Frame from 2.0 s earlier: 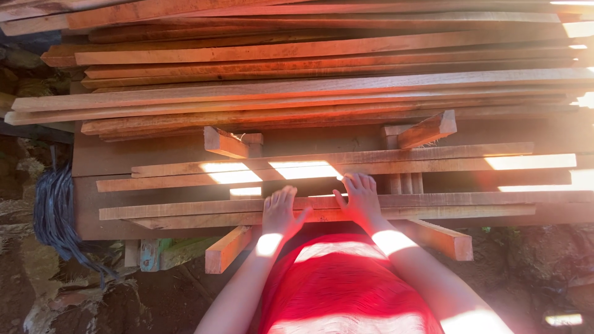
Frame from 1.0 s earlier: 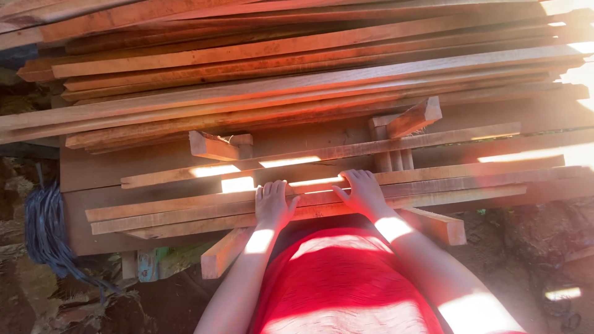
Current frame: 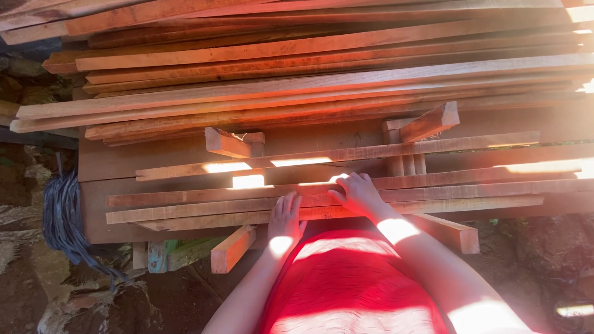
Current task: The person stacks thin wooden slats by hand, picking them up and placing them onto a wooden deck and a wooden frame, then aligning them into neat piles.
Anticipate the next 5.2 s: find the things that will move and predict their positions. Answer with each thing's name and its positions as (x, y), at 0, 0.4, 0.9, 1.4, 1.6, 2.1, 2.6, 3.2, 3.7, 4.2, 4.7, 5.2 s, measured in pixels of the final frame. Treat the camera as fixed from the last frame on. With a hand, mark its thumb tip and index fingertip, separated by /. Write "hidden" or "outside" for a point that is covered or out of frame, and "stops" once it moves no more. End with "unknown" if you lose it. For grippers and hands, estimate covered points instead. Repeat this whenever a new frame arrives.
shorter brown wooden slat: (339, 155) (339, 155) (339, 155) (336, 157) (336, 170) (338, 172) (338, 173) (332, 177) (333, 173) (331, 174) (329, 173) (333, 178)
left hand: (306, 223)/(298, 194) (306, 225)/(294, 185) (305, 224)/(297, 186) (309, 232)/(298, 195) (309, 233)/(298, 196) (310, 234)/(298, 196) (309, 234)/(298, 196) (308, 234)/(297, 196) (310, 234)/(298, 196) (312, 227)/(301, 181) (310, 225)/(305, 179) (310, 240)/(307, 205)
right hand: (331, 193)/(335, 182) (328, 196)/(338, 183) (331, 196)/(338, 182) (329, 170)/(336, 149) (330, 179)/(337, 163) (330, 181)/(335, 168) (327, 182)/(329, 168) (325, 186)/(326, 174) (322, 181)/(326, 170) (315, 194)/(326, 173) (312, 192)/(322, 169) (313, 186)/(328, 172)

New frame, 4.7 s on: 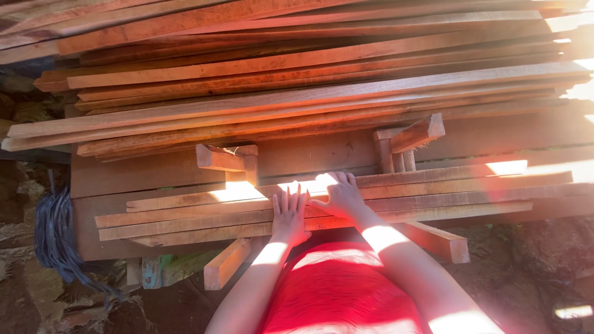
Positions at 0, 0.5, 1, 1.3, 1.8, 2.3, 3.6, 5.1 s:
long pale wooden slat: (297, 97) (297, 97) (297, 97) (297, 97) (297, 97) (311, 96) (322, 221) (326, 220)
left hand: (309, 235)/(304, 189) (310, 250)/(306, 215) (314, 228)/(299, 203) (308, 201)/(295, 184) (298, 151)/(286, 139) (282, 113)/(268, 93) (290, 233)/(280, 220) (291, 232)/(286, 216)
right hand: (311, 203)/(320, 179) (312, 196)/(326, 181) (313, 197)/(327, 182) (335, 195)/(346, 179) (333, 141)/(343, 132) (346, 101)/(350, 81) (355, 227)/(357, 212) (344, 228)/(348, 212)

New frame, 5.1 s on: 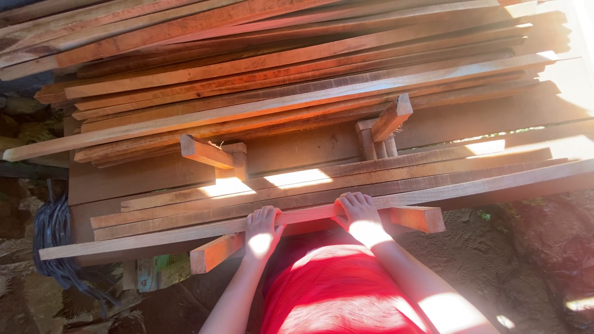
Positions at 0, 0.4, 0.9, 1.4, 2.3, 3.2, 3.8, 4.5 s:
left hand: (284, 228)/(278, 212) (283, 226)/(280, 211) (290, 225)/(284, 212) (304, 224)/(301, 208) (302, 227)/(300, 212) (290, 191)/(272, 177) (283, 168)/(275, 170) (276, 134)/(260, 104)
right hand: (334, 219)/(337, 203) (334, 215)/(336, 201) (325, 220)/(336, 205) (310, 187)/(321, 165) (308, 192)/(323, 173) (304, 189)/(322, 170) (309, 168)/(318, 158) (319, 116)/(332, 88)

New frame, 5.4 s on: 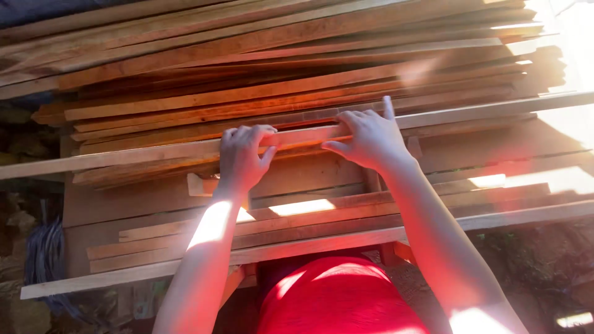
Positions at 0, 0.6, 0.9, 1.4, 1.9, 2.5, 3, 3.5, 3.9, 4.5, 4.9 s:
long pale slat with tapered tip: (302, 137) (299, 236) (309, 229) stops
left hand: (274, 144)/(270, 132) (295, 240)/(281, 225) (297, 238)/(287, 226) (298, 240)/(288, 226) (299, 247)/(288, 226) (300, 250)/(289, 227) (298, 250)/(287, 223) (298, 250)/(288, 227) (299, 251)/(287, 230) (300, 251)/(286, 227) (301, 248)/(284, 225)
right hand: (330, 143)/(343, 117) (337, 239)/(342, 220) (328, 236)/(336, 219) (328, 236)/(335, 221) (328, 240)/(333, 222) (325, 240)/(332, 225) (321, 239)/(327, 225) (319, 241)/(323, 225) (319, 242)/(326, 225) (317, 242)/(322, 226) (318, 239)/(320, 225)

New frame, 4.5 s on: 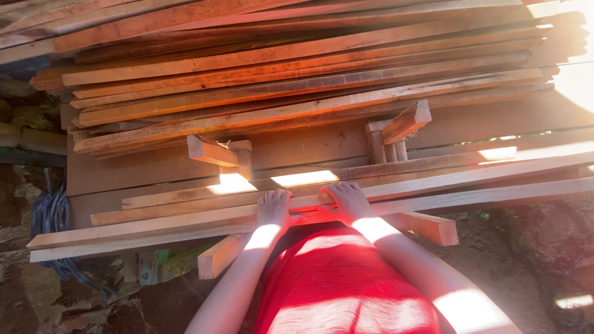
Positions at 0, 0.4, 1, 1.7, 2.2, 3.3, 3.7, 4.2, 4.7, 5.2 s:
left hand: (303, 219)/(291, 196) (305, 217)/(288, 194) (305, 228)/(294, 196) (311, 222)/(307, 193) (311, 223)/(307, 195) (312, 221)/(309, 192) (311, 219)/(308, 193) (314, 221)/(307, 192) (321, 220)/(307, 192) (323, 214)/(306, 188)
right hand: (321, 209)/(325, 193) (322, 206)/(324, 192) (318, 207)/(321, 191) (309, 183)/(329, 165) (308, 186)/(329, 167) (324, 219)/(326, 188) (319, 212)/(326, 185) (312, 191)/(321, 167) (309, 181)/(322, 170) (304, 179)/(323, 169)

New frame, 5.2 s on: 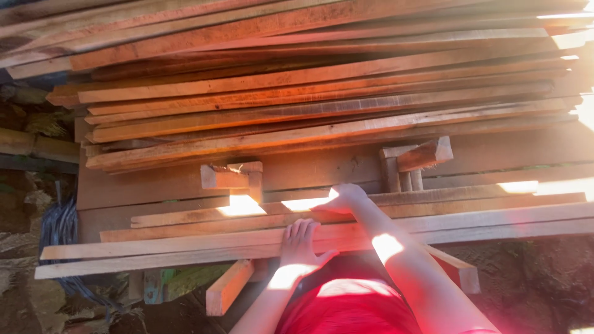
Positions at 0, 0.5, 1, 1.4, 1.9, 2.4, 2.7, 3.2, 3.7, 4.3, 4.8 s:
thick speckled wooden slat: (297, 20) (297, 20) (297, 20) (297, 20) (306, 11) (322, 65) (328, 93) (319, 205) (326, 209) (326, 212) (326, 215)
pale slat with dark knot: (283, 41) (283, 41) (283, 41) (283, 41) (291, 37) (298, 86) (308, 123) (294, 143) stops
left hand: (333, 249)/(316, 221) (324, 127)/(315, 119) (278, 42)/(266, 41) (265, 14)/outside (261, 31)/(249, 1) (271, 79)/(264, 56) (287, 107)/(266, 87) (303, 221)/(292, 198) (303, 221)/(299, 205) (304, 223)/(298, 209) (307, 234)/(297, 210)
right hand: (314, 210)/(334, 199) (320, 102)/(328, 98) (350, 15)/(364, 12) outside (357, 13)/outside (376, 67)/(382, 40) (384, 100)/(398, 66) (351, 215)/(355, 193) (339, 216)/(344, 202) (338, 221)/(346, 205) (342, 221)/(347, 206)

